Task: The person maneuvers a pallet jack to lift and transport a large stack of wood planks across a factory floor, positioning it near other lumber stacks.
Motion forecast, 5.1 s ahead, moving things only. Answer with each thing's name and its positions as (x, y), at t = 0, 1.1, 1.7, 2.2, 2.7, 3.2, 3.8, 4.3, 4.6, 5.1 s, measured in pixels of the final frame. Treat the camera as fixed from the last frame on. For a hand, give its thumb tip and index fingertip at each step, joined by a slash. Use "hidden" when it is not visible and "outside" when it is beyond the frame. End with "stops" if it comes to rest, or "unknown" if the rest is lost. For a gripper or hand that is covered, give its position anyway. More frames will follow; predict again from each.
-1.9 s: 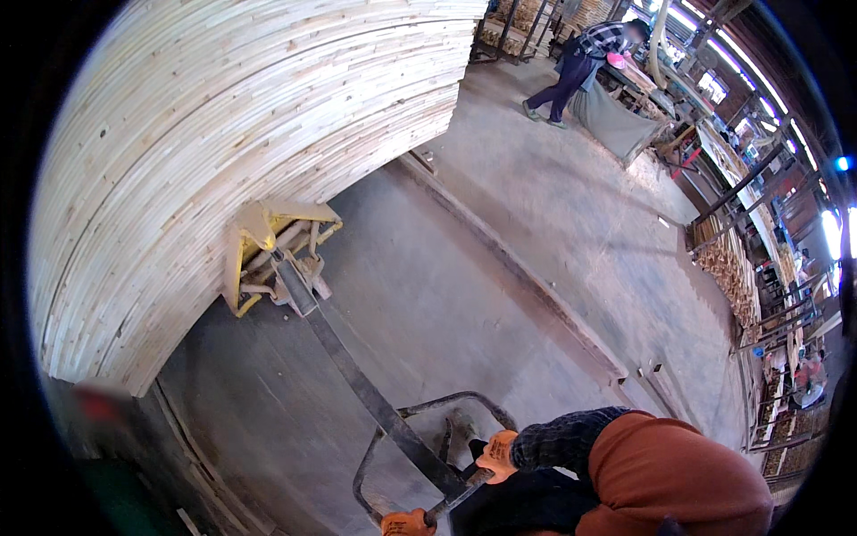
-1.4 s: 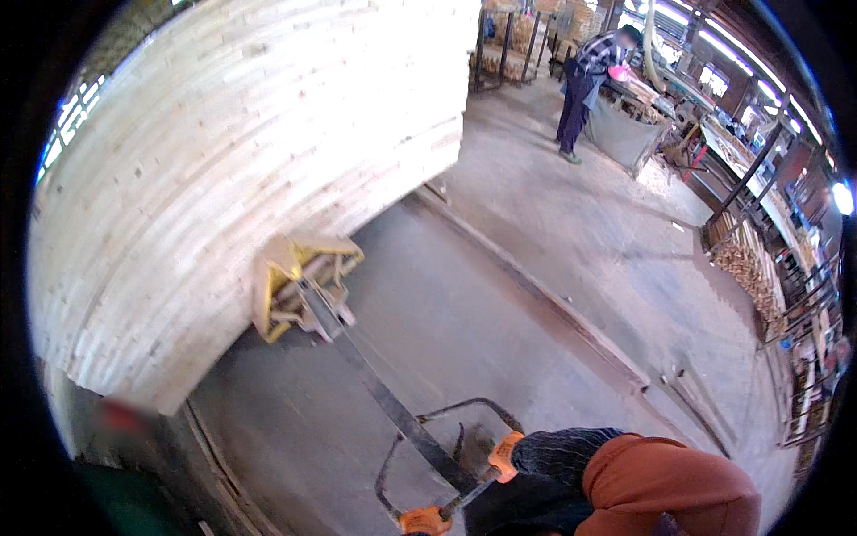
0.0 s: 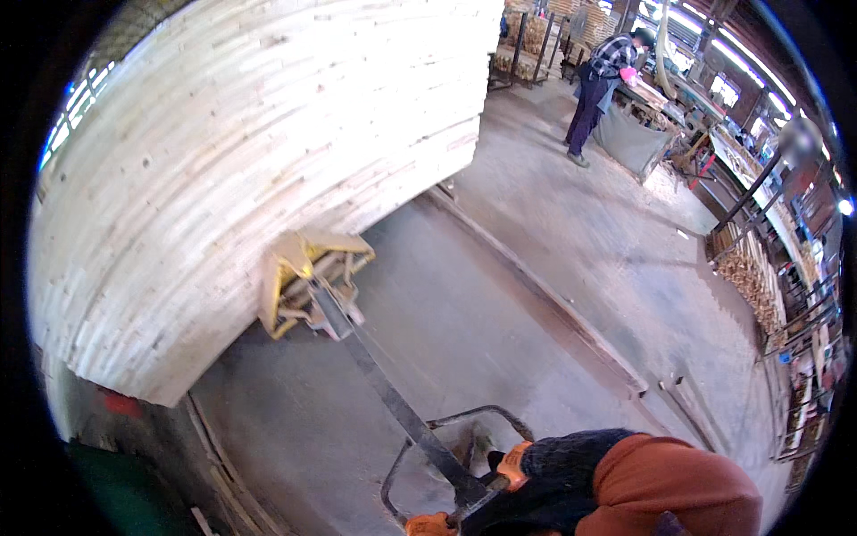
yellow pallet jack: (325, 297) (336, 331) (374, 401) (377, 442) (410, 466) (439, 496) outside outside outside outside
large stack of wood planks: (254, 161) (269, 180) (220, 225) (185, 326) (208, 349) (245, 425) outside hidden hidden hidden
left hand: (455, 524)/(442, 520) outside/(443, 531) (448, 528)/(432, 519) (448, 532)/(437, 529) outside outside outside outside outside outside
right hand: (510, 489)/(505, 470) (509, 502)/(505, 485) (518, 486)/(502, 454) (523, 485)/(512, 459) (535, 499)/(527, 475) (545, 514)/(540, 494) (572, 531)/(566, 512) outside/(614, 528) outside outside

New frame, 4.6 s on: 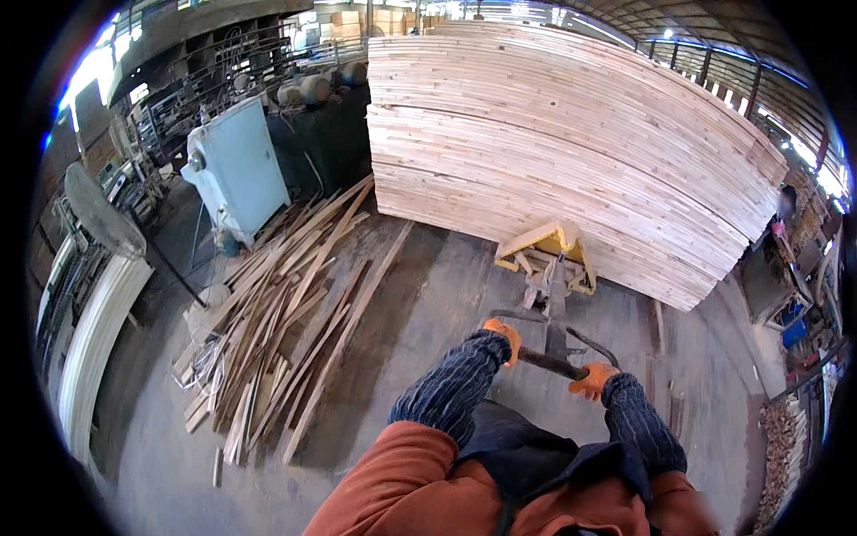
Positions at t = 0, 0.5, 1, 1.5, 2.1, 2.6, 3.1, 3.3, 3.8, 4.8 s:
yellow pallet jack: (553, 279) (536, 324) (509, 423) (447, 524) outside outside outside outside outside hidden
large stack of wood planks: (562, 147) (543, 179) (540, 243) (464, 389) outside hidden hidden outside hidden hidden
left hand: (502, 363)/(501, 356) (488, 420)/(488, 411) (449, 500)/(450, 487) outside outside unknown
right hand: (573, 391)/(581, 388) (565, 450)/(578, 444) (534, 535)/(550, 526) outside unknown

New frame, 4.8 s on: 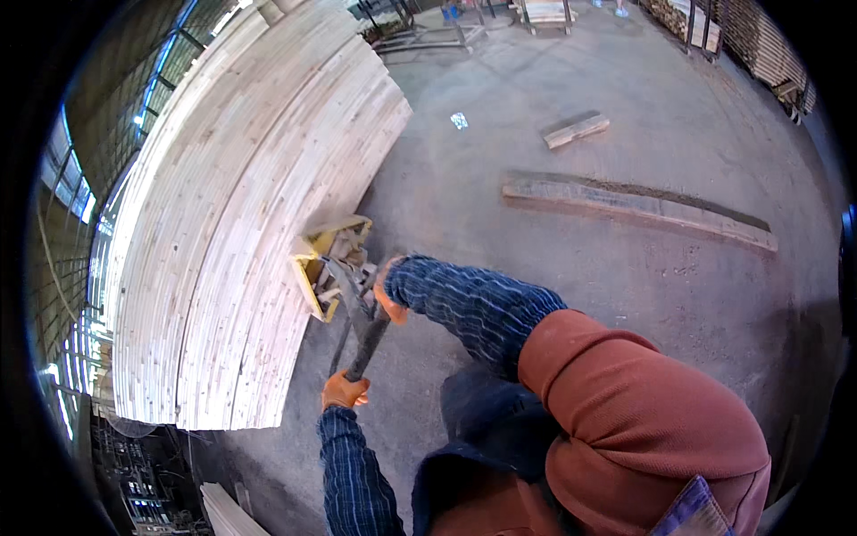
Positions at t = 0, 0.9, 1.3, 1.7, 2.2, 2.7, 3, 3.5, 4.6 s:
yellow pallet jack: (341, 275) (309, 296) (303, 304) (293, 319) (265, 313) (276, 207) (255, 156) (157, 122) (129, 114)
large stack of wood planks: (241, 228) (220, 264) (211, 278) (209, 280) (187, 271) (194, 141) (171, 108) (122, 114) (105, 140)
left hand: (363, 384)/(356, 387) (364, 384)/(358, 383) (370, 374)/(358, 368) (362, 385)/(350, 383) (354, 388)/(344, 385) (432, 341)/(409, 346) (450, 254)/(419, 266) (232, 55)/(200, 77) (176, 19)/(172, 26)
right hand: (399, 324)/(403, 311) (400, 317)/(402, 301) (401, 307)/(403, 288) (393, 307)/(393, 286) (377, 276)/(380, 261) (452, 150)/(453, 164) (439, 49)/(443, 77) outside (199, 11)/(206, 16)

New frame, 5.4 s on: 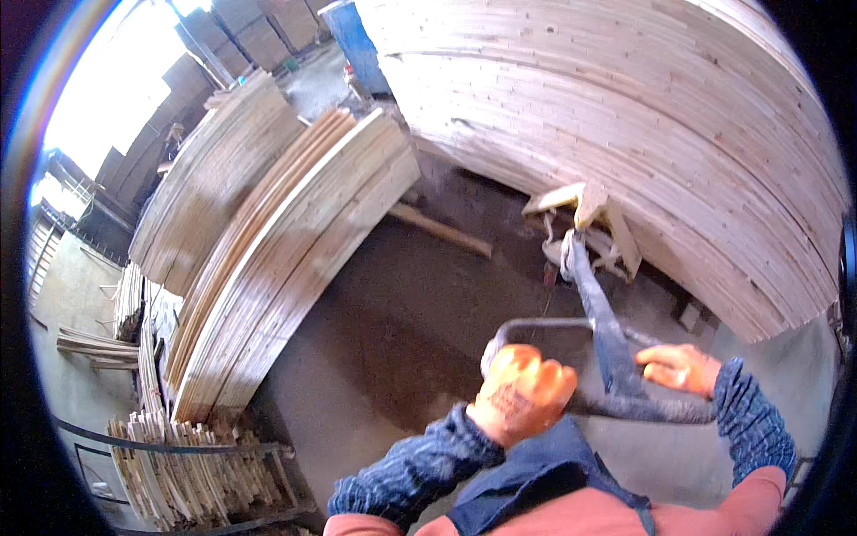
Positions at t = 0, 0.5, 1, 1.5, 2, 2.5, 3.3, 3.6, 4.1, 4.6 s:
yellow pallet jack: (578, 255) (578, 237) (585, 242) (582, 253) (557, 271) (576, 293) (625, 243) (631, 236) (662, 246) hidden
large stack of wood planks: (629, 127) (616, 117) (640, 132) (650, 140) (600, 165) (651, 223) (739, 120) stops
left hand: (559, 395)/(554, 390) (587, 321)/(580, 301) (568, 319)/(564, 295) (552, 318)/(547, 298) (501, 333)/(493, 315) (479, 290)/(491, 264) (554, 74)/(587, 42) (564, 49)/(575, 24) (626, 60)/(627, 23) (788, 311)/(789, 300)
right hand: (651, 368)/(643, 356) (683, 352)/(664, 303) (676, 355)/(661, 316) (666, 369)/(652, 324) (623, 410)/(611, 372) (625, 377)/(627, 353) (666, 77)/(665, 61) (669, 65)/(682, 51) (700, 333)/(714, 319) (763, 422)/(760, 424)

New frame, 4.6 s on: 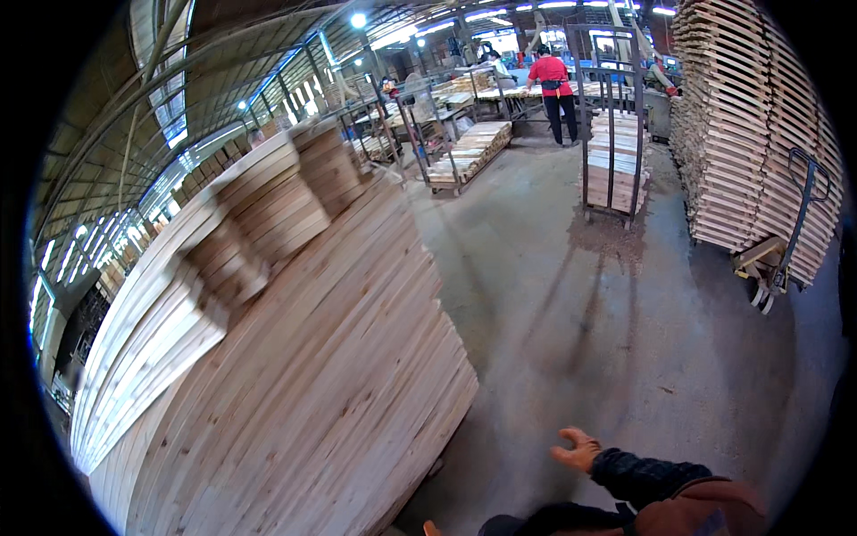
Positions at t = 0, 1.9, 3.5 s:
left hand: (399, 489)/(391, 479) (415, 274)/(415, 282) (280, 269)/(286, 277)
right hand: (556, 453)/(566, 432) (528, 229)/(526, 228) (243, 249)/(244, 250)

